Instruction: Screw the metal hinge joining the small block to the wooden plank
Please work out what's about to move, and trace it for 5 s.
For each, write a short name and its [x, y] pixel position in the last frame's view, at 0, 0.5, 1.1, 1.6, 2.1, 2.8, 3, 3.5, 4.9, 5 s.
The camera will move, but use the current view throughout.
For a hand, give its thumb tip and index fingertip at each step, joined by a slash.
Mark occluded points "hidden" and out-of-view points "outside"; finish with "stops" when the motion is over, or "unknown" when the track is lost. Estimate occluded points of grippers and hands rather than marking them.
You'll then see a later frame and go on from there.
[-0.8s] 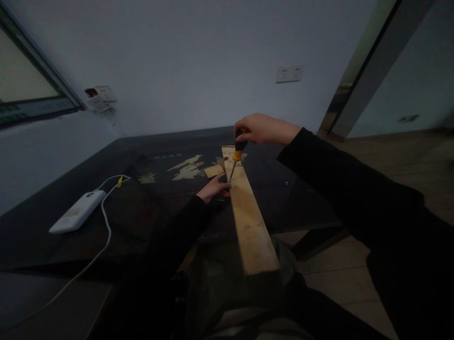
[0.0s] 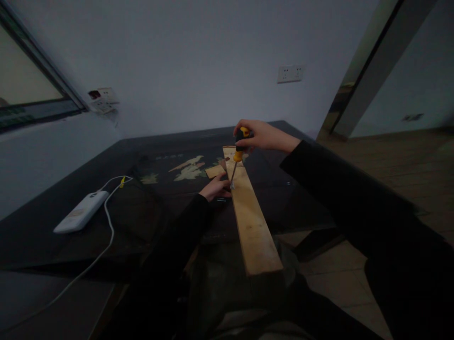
yellow and black screwdriver: [238, 155] [247, 144] [267, 168] [268, 170] stops
small wooden block: [215, 171] [215, 171] [215, 171] [215, 171] [215, 171] [215, 171] [215, 171] [218, 171] [220, 190] [219, 191]
left hand: [232, 184]/[230, 174] [233, 183]/[229, 174] [228, 179]/[227, 177] [228, 181]/[229, 184] [227, 179]/[228, 181] [224, 179]/[227, 176] [223, 179]/[226, 175] [215, 173]/[217, 169] [224, 196]/[227, 180] [224, 197]/[227, 181]
right hand: [237, 145]/[234, 138] [252, 134]/[259, 128] [274, 170]/[276, 166] [273, 179]/[268, 175] [273, 184]/[265, 179] [236, 183]/[236, 178] [226, 189]/[226, 179] stops

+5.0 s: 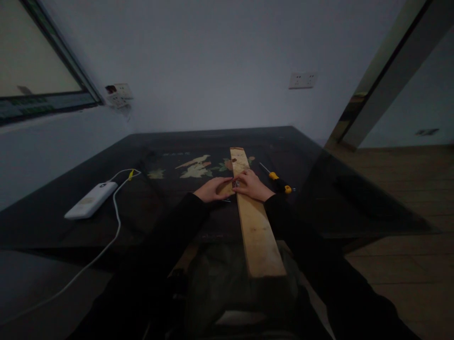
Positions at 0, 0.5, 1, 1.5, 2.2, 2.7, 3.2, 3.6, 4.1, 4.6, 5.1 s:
small metal screw: [226, 199] [226, 199] hidden hidden [232, 192] [239, 172] [238, 176] [233, 179] stops
right hand: [233, 190]/[232, 182] [234, 186]/[233, 183] [225, 197]/[227, 199] [224, 202]/[226, 202] [232, 194]/[232, 193] [239, 168]/[241, 169] [241, 173]/[240, 172] [233, 175]/[231, 175] [231, 177]/[229, 177] [230, 179]/[229, 180] [251, 174]/[249, 171]

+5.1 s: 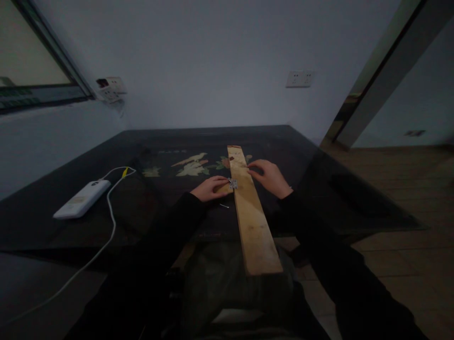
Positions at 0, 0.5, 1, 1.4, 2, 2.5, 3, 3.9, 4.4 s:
yellow and black screwdriver: [272, 176] [271, 176] [272, 167] [258, 146] [246, 155] [237, 153] [220, 154] stops
right hand: [249, 172]/[247, 169] [271, 186]/[273, 175] [278, 171]/[279, 161] [268, 134]/[274, 124] [251, 142]/[255, 133] [236, 143]/[236, 129] [210, 148]/[204, 135] [207, 147]/[207, 138] [212, 146]/[202, 143]

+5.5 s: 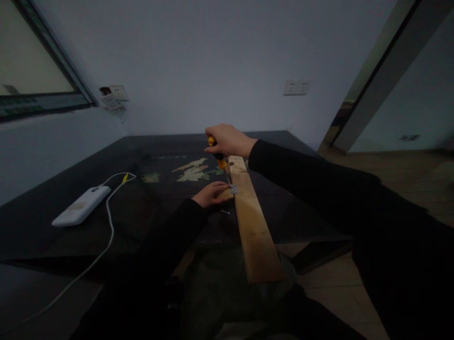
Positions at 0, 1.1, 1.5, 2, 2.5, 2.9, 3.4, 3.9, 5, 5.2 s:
yellow and black screwdriver: [221, 161] [219, 165] [218, 166] [216, 168] [217, 168] [217, 167] [218, 167] [218, 168] [222, 168] [224, 167]
right hand: [207, 151]/[208, 143] [209, 155]/[202, 150] [198, 155]/[199, 153] [193, 160]/[194, 154] [195, 158]/[196, 151] [195, 158]/[198, 150] [197, 160]/[199, 153] [202, 162]/[198, 154] [212, 163]/[206, 151] [214, 161]/[210, 148]

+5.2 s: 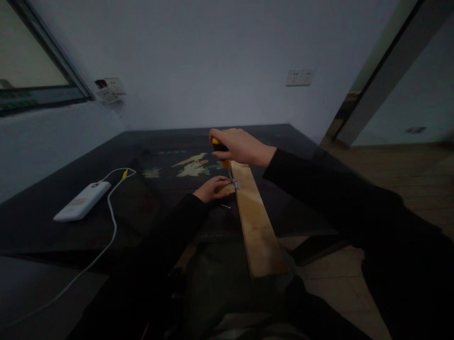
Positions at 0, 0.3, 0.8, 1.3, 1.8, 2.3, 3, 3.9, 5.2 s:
yellow and black screwdriver: [225, 161] [225, 161] [224, 162] [227, 146] [272, 167] [274, 170] stops
small metal screw: [226, 206] [226, 206] [226, 206] [226, 206] [226, 206] [226, 206] [226, 206] [227, 205] [234, 182]
left hand: [228, 195]/[233, 183] [228, 195]/[233, 184] [228, 195]/[233, 183] [228, 195]/[233, 181] [230, 196]/[232, 179] [230, 196]/[233, 178] [229, 194]/[231, 178] [226, 204]/[223, 204] [234, 185]/[234, 183]
right hand: [214, 155]/[210, 141] [212, 154]/[212, 139] [212, 155]/[209, 143] [221, 132]/[226, 122] [286, 155]/[289, 161] [289, 159]/[290, 166] [290, 160]/[291, 167] [284, 163]/[289, 166] [287, 163]/[293, 165]

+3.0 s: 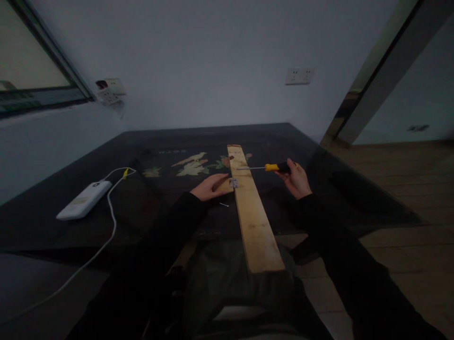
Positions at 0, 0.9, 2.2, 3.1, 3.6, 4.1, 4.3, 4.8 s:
yellow and black screwdriver: [272, 167] [272, 166] [274, 165] [270, 162] [261, 165] [251, 161] [240, 158] [225, 155]
small metal screw: [224, 205] [225, 203] [232, 180] stops
left hand: [226, 192]/[229, 176] [224, 202]/[220, 201] [232, 183]/[232, 181] stops
right hand: [287, 157]/[288, 164] [281, 161]/[286, 164] [284, 161]/[290, 163] [282, 155]/[289, 152] [268, 157]/[280, 150] [253, 155]/[261, 139] [239, 154]/[240, 135] [224, 152]/[217, 136]

